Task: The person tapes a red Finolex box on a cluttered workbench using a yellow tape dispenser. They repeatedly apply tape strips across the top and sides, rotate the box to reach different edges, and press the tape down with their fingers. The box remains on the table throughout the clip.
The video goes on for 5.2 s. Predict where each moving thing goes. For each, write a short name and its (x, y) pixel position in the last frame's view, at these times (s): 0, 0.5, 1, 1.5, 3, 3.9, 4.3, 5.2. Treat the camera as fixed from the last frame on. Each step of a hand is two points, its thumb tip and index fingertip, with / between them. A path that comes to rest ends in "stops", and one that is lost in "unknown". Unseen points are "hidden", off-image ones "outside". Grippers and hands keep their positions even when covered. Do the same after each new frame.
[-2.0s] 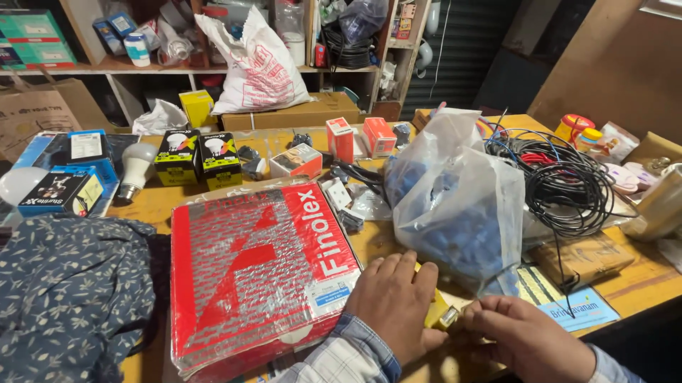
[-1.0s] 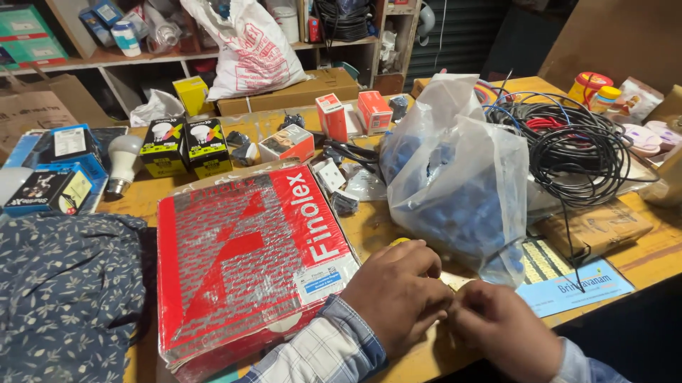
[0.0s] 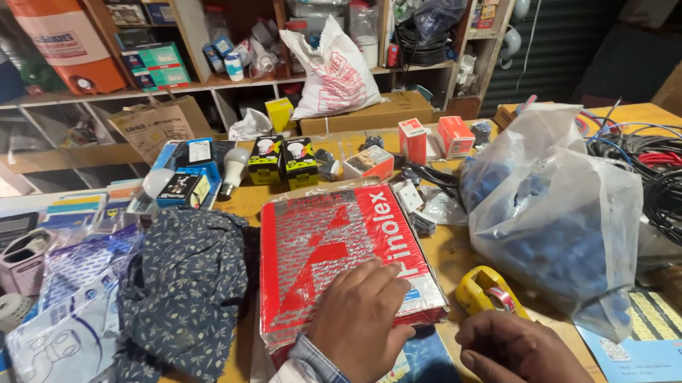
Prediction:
left hand: (407, 338)/(404, 285) (404, 335)/(404, 280) (408, 329)/(403, 302) (402, 324)/(401, 295) (408, 322)/(389, 243) (412, 315)/(390, 248) (404, 310)/(389, 245) (405, 303)/(390, 256)
right hand: (470, 361)/(469, 339) (458, 319)/(467, 249) (450, 307)/(441, 239) (452, 301)/(446, 235) (430, 311)/(415, 246) (430, 291)/(426, 224) (431, 293)/(424, 225) (456, 317)/(464, 255)

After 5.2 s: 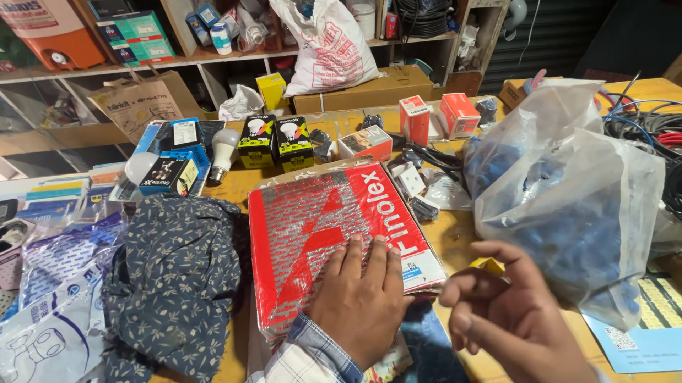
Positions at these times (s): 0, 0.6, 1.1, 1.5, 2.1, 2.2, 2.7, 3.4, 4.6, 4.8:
left hand: (407, 299)/(390, 249) (404, 280)/(400, 256) (407, 277)/(407, 251) (403, 288)/(417, 262) (401, 291)/(413, 267) (401, 291)/(412, 267) (406, 291)/(411, 269) (415, 300)/(408, 266) (415, 306)/(395, 269) (420, 308)/(397, 270)
right hand: (464, 317)/(473, 249) (432, 298)/(442, 248) (424, 279)/(440, 235) (424, 281)/(439, 238) (430, 290)/(445, 244) (435, 293)/(452, 250) (478, 313)/(479, 272) (440, 293)/(439, 280) (451, 327)/(430, 304) (458, 338)/(438, 318)

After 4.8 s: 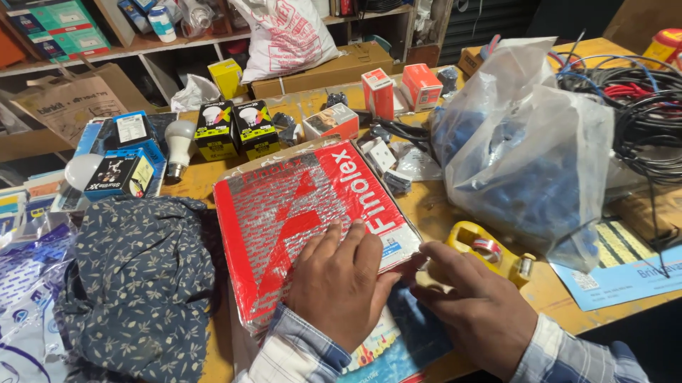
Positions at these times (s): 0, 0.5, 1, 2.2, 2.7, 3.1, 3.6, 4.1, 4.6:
red Finolex box: (311, 228) (311, 230) (314, 236) (302, 231) (334, 222) (326, 251) (306, 235) (316, 242) (325, 254)
left hand: (397, 282)/(370, 248) (389, 288)/(369, 251) (318, 340)/(285, 262) (230, 249)/(244, 225) (249, 298)/(207, 213) (213, 317)/(111, 186) (220, 283)/(185, 222) (381, 256)/(361, 127) (376, 230)/(394, 118)
right hand: (436, 305)/(415, 289) (406, 279)/(401, 267) (407, 282)/(399, 274) (363, 201)/(359, 203) (407, 248)/(393, 190) (419, 248)/(431, 111) (421, 213)/(393, 172) (413, 208)/(388, 156) (534, 264)/(531, 243)

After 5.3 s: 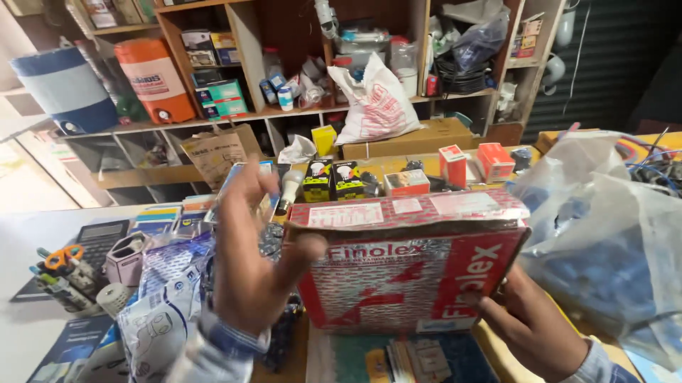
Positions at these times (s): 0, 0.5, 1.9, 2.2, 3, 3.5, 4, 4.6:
red Finolex box: (403, 266) (397, 262) (401, 259) (400, 257) (392, 259) (395, 268) (422, 278) (397, 258)
yellow tape dispenser: (528, 317) (528, 317) (528, 317) (528, 317) (528, 317) (528, 317) (528, 317) (541, 327)
left hand: (336, 260)/(286, 174) (337, 302)/(315, 250) (322, 301)/(307, 257) (321, 302)/(308, 255) (318, 282)/(264, 194) (352, 172)/(340, 121) (545, 175)/(542, 167) (459, 221)/(439, 163)
right hand: (476, 299)/(467, 260) (461, 305)/(457, 263) (465, 305)/(460, 273) (460, 301)/(454, 263) (470, 278)/(481, 189) (464, 279)/(464, 208) (544, 295)/(548, 235) (541, 367)/(572, 315)

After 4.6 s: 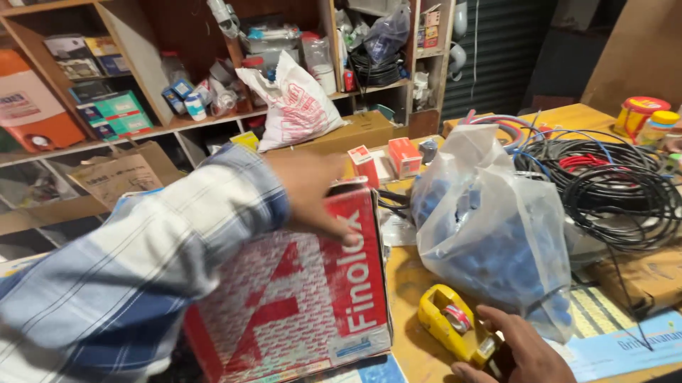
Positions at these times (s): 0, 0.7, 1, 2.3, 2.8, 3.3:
red Finolex box: (293, 293) (292, 285) (294, 285) (287, 295) (314, 296) (341, 297)
translucent plastic bag of blue parts: (490, 226) (490, 226) (490, 226) (490, 226) (500, 214) (390, 116)
left hand: (349, 243)/(330, 180) (325, 200)/(304, 188) (332, 203)/(304, 185) (206, 324)/(175, 272) unknown
right hand: (460, 364)/(482, 306) (453, 361)/(478, 306) (458, 363)/(481, 313) (511, 313)/(504, 291) (539, 205)/(539, 199) (389, 13)/outside

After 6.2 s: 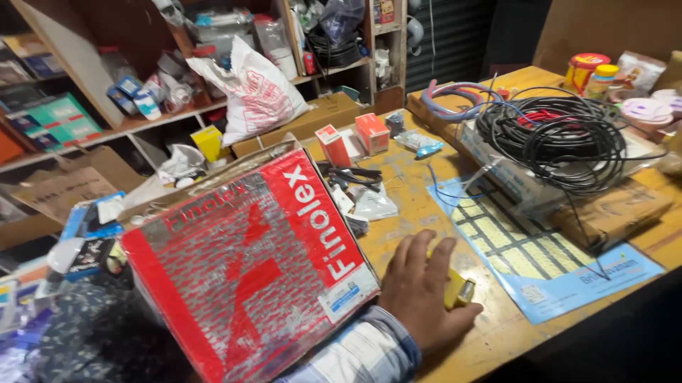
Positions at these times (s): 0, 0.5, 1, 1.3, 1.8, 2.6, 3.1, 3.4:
left hand: (476, 305)/(448, 237) (446, 303)/(432, 234) (442, 302)/(433, 232) (440, 300)/(437, 238) (454, 302)/(442, 244) (475, 300)/(453, 252) (440, 262)/(436, 258) (433, 260)/(438, 262)

